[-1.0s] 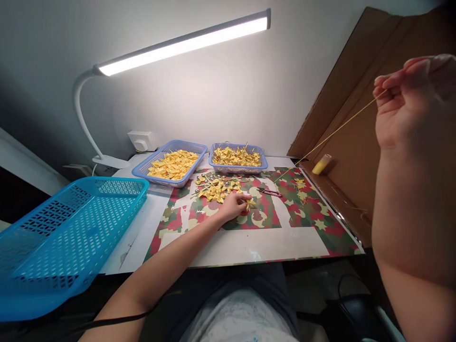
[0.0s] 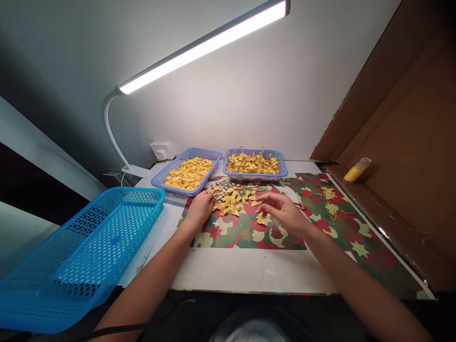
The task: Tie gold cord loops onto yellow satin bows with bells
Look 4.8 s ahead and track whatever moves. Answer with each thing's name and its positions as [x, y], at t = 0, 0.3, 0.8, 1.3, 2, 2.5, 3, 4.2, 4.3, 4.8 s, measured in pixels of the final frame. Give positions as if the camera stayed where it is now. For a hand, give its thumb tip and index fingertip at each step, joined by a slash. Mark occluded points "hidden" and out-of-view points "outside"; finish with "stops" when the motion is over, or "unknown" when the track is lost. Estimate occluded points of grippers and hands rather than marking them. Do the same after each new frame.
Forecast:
yellow satin bow: [263, 219] [263, 219] [263, 219] [263, 219] [263, 219] [262, 216] [263, 214] [264, 192] [266, 195] [269, 204]
thin gold cord: [274, 226] hidden hidden hidden hidden [277, 202] [314, 200] [273, 208] [274, 211] [271, 214]
small silver bell: hidden [220, 194] [242, 214] [246, 216] [250, 222] [287, 195] [347, 183] [274, 210] stops
left hand: [215, 199]/[217, 202] [224, 195]/[224, 195] [243, 211]/[245, 215] [249, 219]/[247, 216] [248, 215]/[250, 212] [264, 223]/[259, 219] [259, 215]/[257, 215] [269, 196]/[262, 195] [271, 199]/[264, 199] [269, 203]/[262, 208]
right hand: [260, 204]/[256, 203] [251, 213]/[252, 218] [250, 217]/[251, 223] [249, 218]/[250, 224] [250, 215]/[249, 219] [295, 175]/[292, 177] [360, 160]/[357, 163] [273, 195]/[275, 206] [273, 197]/[276, 207] [273, 200]/[273, 210]

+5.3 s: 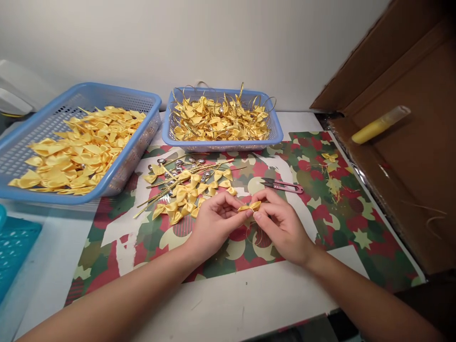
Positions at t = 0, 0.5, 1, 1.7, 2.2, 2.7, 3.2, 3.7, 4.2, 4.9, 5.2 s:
yellow satin bow: [250, 207] [251, 207] [251, 208] [251, 207] [251, 208] [251, 208] [251, 209] [253, 211] [253, 209] [255, 215] [253, 222]
thin gold cord: [255, 232] [257, 235] [254, 233] [252, 232] [252, 232] [252, 232] [252, 233] [253, 234] [254, 229] [259, 240] [262, 237]
small silver bell: hidden hidden hidden hidden hidden hidden hidden hidden [260, 222] [263, 231] [264, 235]
left hand: [255, 213]/[241, 213] [255, 213]/[243, 216] [252, 214]/[243, 217] [249, 215]/[244, 217] [247, 215]/[243, 219] [245, 217]/[243, 221] [244, 218]/[244, 222] [245, 220]/[246, 227] [248, 214]/[244, 219] [248, 219]/[247, 226] [248, 221]/[248, 230]
right hand: [256, 211]/[265, 234] [254, 213]/[266, 234] [254, 212]/[266, 234] [254, 213]/[267, 233] [254, 214]/[269, 233] [254, 214]/[268, 233] [253, 215]/[269, 232] [253, 213]/[268, 232] [252, 226]/[266, 213] [250, 223]/[260, 212] [256, 213]/[256, 217]

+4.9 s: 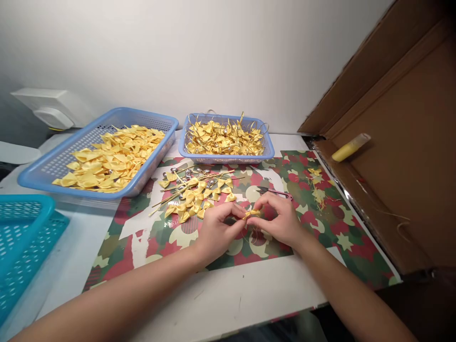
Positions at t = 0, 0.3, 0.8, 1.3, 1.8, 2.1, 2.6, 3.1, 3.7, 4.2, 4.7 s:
yellow satin bow: [252, 214] [249, 217] [235, 204] [248, 235] [238, 228] [223, 230] [226, 234] [233, 241] [234, 246] [241, 245] [239, 238]
thin gold cord: [255, 235] [257, 231] [369, 168] [345, 150] [246, 244] [247, 245] [249, 246] [259, 227] [246, 236] stops
small silver bell: [258, 226] [259, 230] [251, 233] [242, 236] [232, 230] [227, 235] [231, 240] [229, 241] [230, 248] hidden hidden
left hand: [246, 218]/[245, 222] [246, 217]/[246, 226] [234, 206]/[241, 206] [246, 243]/[245, 238] [241, 237]/[240, 229] [234, 236]/[233, 235] [232, 244]/[233, 236] [231, 235]/[237, 230] [234, 237]/[238, 241] [245, 252]/[240, 239] [240, 247]/[224, 243]
right hand: [248, 221]/[256, 212] [253, 210]/[252, 215] unknown

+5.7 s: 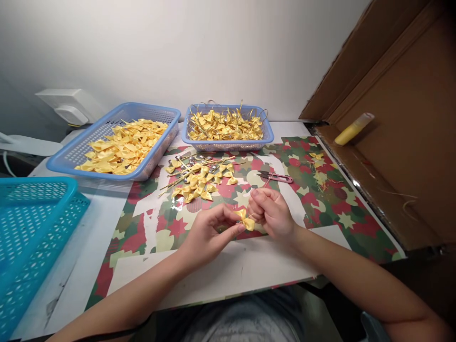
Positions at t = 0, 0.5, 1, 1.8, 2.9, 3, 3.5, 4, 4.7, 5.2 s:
yellow satin bow: [245, 219] [240, 214] [237, 216] [236, 211] [230, 206] [231, 207] [233, 209] [232, 205] [231, 209] [234, 215]
thin gold cord: [251, 211] [246, 209] [244, 213] [241, 203] [254, 188] [248, 190] [258, 184] [259, 182] [257, 187] [255, 187]
small silver bell: [239, 222] [234, 219] [231, 218] [229, 212] [225, 206] [226, 207] [227, 207] [227, 208] [225, 209] [228, 217]
left hand: [244, 226]/[237, 226] [239, 223]/[236, 216] [237, 219]/[234, 218] [234, 214]/[231, 215] [220, 212]/[229, 211] [221, 213]/[231, 212] [225, 215]/[234, 210] [230, 211]/[229, 208] [227, 212]/[227, 207] [230, 220]/[230, 218]
right hand: [253, 189]/[265, 211] [252, 194]/[264, 212] [245, 210]/[267, 216] [250, 184]/[262, 205] [260, 185]/[256, 175] [251, 195]/[246, 185] [237, 212]/[239, 221] [235, 214]/[238, 220] [239, 208]/[263, 213] [243, 208]/[269, 217]

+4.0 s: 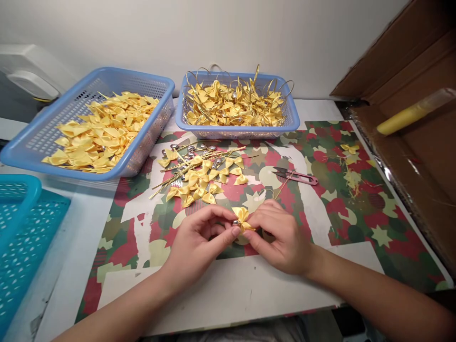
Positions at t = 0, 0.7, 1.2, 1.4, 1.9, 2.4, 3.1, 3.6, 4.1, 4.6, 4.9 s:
yellow satin bow: [242, 219] [241, 227] [245, 235] [244, 234] [244, 226] [244, 218] [240, 224] [240, 230] [239, 229] [240, 229] [243, 238]
thin gold cord: [280, 190] [277, 196] [275, 198] [274, 198] [267, 214] [278, 194] [278, 194] [273, 202] [263, 216] [264, 212] [255, 232]
small silver bell: [236, 223] [233, 226] [237, 235] [235, 234] [235, 229] [235, 223] hidden hidden [234, 236] [235, 236] [237, 242]
left hand: [240, 227]/[238, 223] [235, 229]/[236, 224] [238, 238]/[239, 238] [238, 236]/[238, 236] [233, 232]/[245, 236] [237, 227]/[237, 225] [245, 224]/[241, 232] [243, 228]/[237, 238] [239, 221]/[234, 233] [240, 220]/[228, 234] [244, 222]/[237, 223]
right hand: [246, 234]/[249, 239] [251, 225]/[283, 232] [257, 228]/[294, 245] [256, 227]/[293, 244] [257, 222]/[262, 221] [251, 223]/[259, 238] [244, 235]/[253, 238] [258, 226]/[284, 236] [268, 205]/[298, 212] [276, 195]/[298, 212] [278, 193]/[285, 219]

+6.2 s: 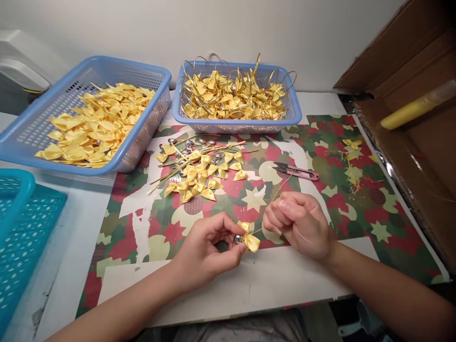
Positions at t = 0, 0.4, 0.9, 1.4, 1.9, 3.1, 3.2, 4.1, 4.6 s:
yellow satin bow: [248, 237] [246, 234] [245, 226] [242, 221] [245, 221] [250, 237] [251, 236] [243, 223] [239, 229]
thin gold cord: [266, 217] [266, 217] [273, 203] [276, 194] [276, 193] [282, 187] [282, 188] [282, 186] [270, 202]
small silver bell: [238, 239] [235, 237] [235, 230] [237, 228] [239, 225] [238, 228] [238, 228] [232, 234] [222, 232]
left hand: [246, 245]/[240, 239] [243, 242]/[238, 237] [240, 238]/[237, 230] [241, 234]/[242, 227] [243, 232]/[242, 222] [242, 234]/[243, 224] [242, 234]/[242, 226] [238, 234]/[238, 240] [232, 229]/[229, 240]
right hand: [277, 201]/[299, 222] [275, 198]/[294, 219] [273, 203]/[271, 191] [249, 225]/[245, 223] [248, 232]/[240, 219] [249, 229]/[245, 231] [250, 227]/[249, 234] [249, 228]/[250, 234] [261, 219]/[252, 221]

